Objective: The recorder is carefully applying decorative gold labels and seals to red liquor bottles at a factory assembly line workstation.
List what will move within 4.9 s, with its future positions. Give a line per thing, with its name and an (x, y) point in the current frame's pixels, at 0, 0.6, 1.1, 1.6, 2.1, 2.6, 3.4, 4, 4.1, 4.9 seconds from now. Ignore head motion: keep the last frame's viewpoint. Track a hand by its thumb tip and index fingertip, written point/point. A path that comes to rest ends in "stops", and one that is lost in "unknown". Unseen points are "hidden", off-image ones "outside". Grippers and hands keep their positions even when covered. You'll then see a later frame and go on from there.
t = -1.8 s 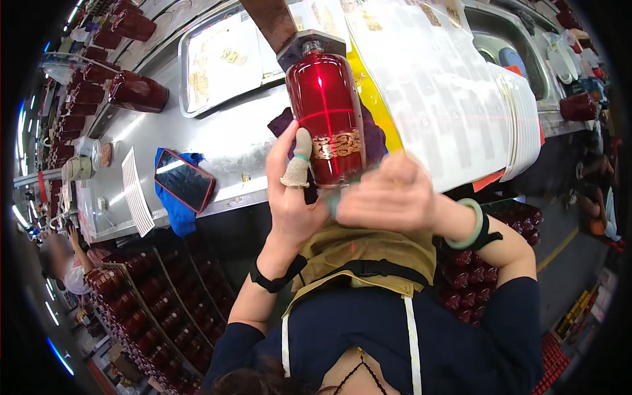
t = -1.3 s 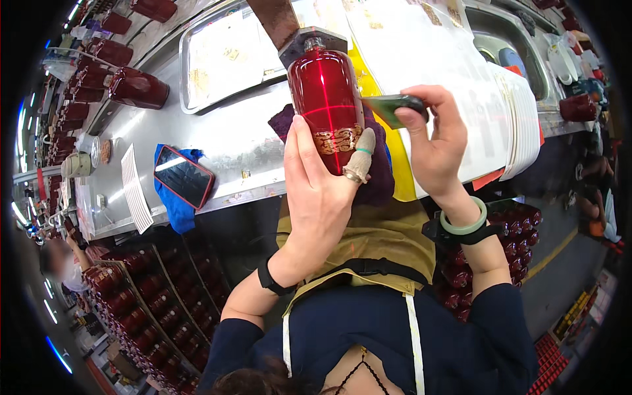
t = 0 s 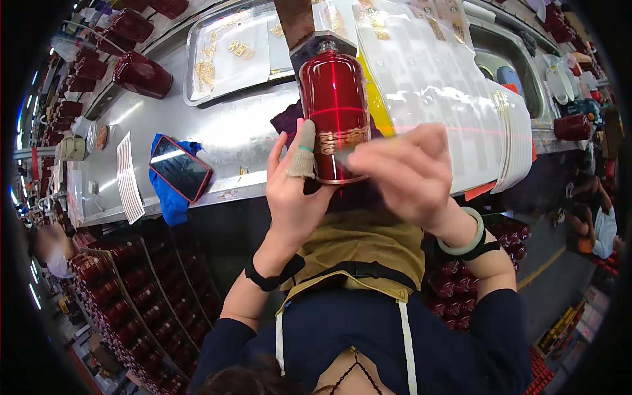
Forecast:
dark green scraper card: (346, 158) (335, 170) (413, 168) (356, 181) (398, 184) (385, 104) stops
square gold character label: (278, 31) (278, 31) (278, 31) (303, 67) (336, 119) (343, 114) (340, 115) (341, 109) stops
left hand: (333, 174)/(312, 125) (343, 177)/(304, 119) (275, 37)/(268, 25) (275, 39)/(272, 34) (334, 116)/(310, 78) (328, 105)/(314, 84) stops
right hand: (375, 173)/(361, 161) (366, 188)/(346, 174) (369, 183)/(388, 144) (349, 187)/(322, 166) (352, 183)/(364, 154) (345, 99)/(360, 73) (344, 105)/(361, 75) (344, 99)/(361, 75) stops

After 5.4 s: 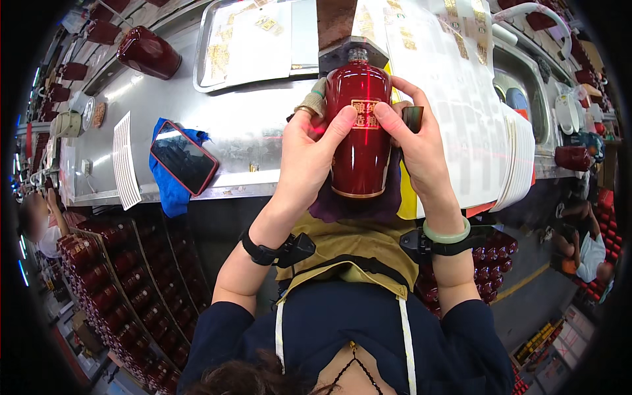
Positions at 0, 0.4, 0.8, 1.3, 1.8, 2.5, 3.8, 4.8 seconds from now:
dark green scraper card: (412, 118) (412, 119) (412, 119) (412, 119) (412, 118) (412, 118) (386, 165) (412, 87)
right hand: (375, 108)/(388, 84) (376, 108)/(387, 84) (371, 110)/(387, 84) (371, 109)/(386, 84) (372, 109)/(387, 84) (371, 108)/(387, 82) (381, 149)/(387, 136) (418, 87)/(414, 61)

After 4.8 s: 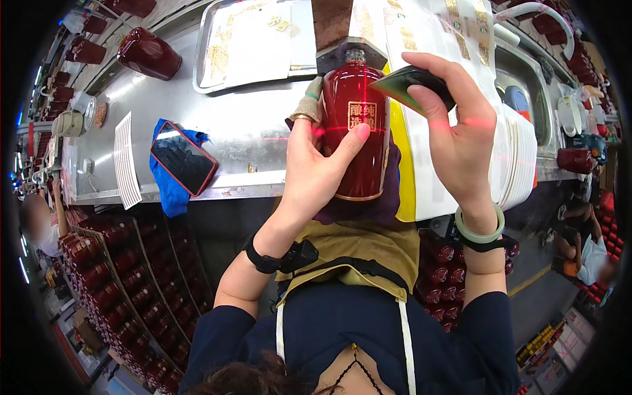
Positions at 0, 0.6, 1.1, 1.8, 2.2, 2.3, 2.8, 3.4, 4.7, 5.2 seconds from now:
dark green scraper card: (410, 88) (386, 91) (367, 94) (351, 99) (399, 24) (412, 4) (503, 118) (417, 116) hidden (377, 60)
left hand: (367, 124)/(335, 86) (365, 206)/(318, 127) (350, 182)/(314, 127) (354, 183)/(307, 124) (354, 193)/(324, 123) (341, 177)/(311, 112) (369, 112)/(355, 105) (343, 193)/(338, 162) (354, 184)/(321, 130) (381, 173)/(355, 97)
right hand: (416, 87)/(412, 61) (351, 161)/(328, 146) (387, 106)/(378, 96) (373, 107)/(360, 99) (385, 59)/(381, 44) (409, 17)/outside (450, 106)/(468, 81) (431, 118)/(428, 79) (367, 167)/(347, 162) (380, 55)/(379, 38)

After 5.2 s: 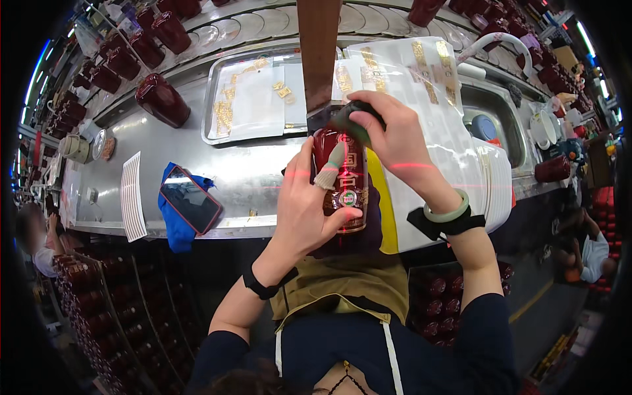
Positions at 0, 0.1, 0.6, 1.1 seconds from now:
dark green scraper card: (354, 118) (359, 110) (377, 113) (344, 204)
left hand: (362, 211)/(338, 150) (361, 206)/(339, 148) (356, 176)/(345, 130) (294, 194)/(307, 165)
right hand: (356, 114)/(355, 100) (360, 109)/(360, 95) (381, 108)/(379, 95) (367, 220)/(353, 212)

